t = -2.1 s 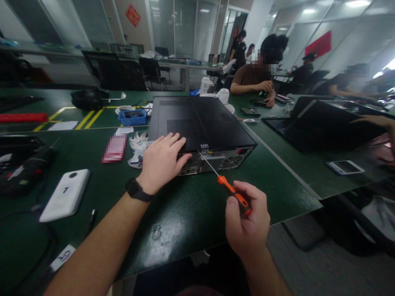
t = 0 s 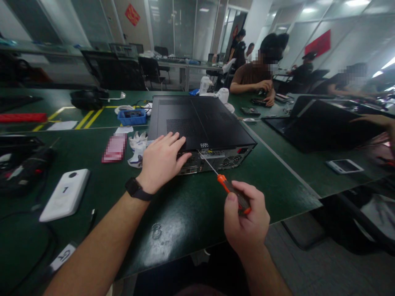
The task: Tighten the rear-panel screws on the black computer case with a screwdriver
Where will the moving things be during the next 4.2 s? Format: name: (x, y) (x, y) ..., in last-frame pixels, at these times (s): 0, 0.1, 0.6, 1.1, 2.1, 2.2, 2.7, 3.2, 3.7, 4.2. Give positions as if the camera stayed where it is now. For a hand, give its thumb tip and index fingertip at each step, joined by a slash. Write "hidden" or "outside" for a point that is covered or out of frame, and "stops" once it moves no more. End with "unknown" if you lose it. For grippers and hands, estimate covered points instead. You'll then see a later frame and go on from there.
left hand: (189, 153)/(186, 139) (189, 153)/(186, 139) (189, 153)/(186, 139) (189, 154)/(186, 139) (189, 153)/(190, 142) (192, 154)/(194, 144) (196, 152)/(199, 151) stops
right hand: (232, 194)/(232, 184) (234, 192)/(233, 183) (235, 191)/(234, 181) (236, 192)/(234, 182) (227, 196)/(235, 182) (228, 197)/(234, 182) (226, 196)/(232, 182) (226, 199)/(230, 185) stops

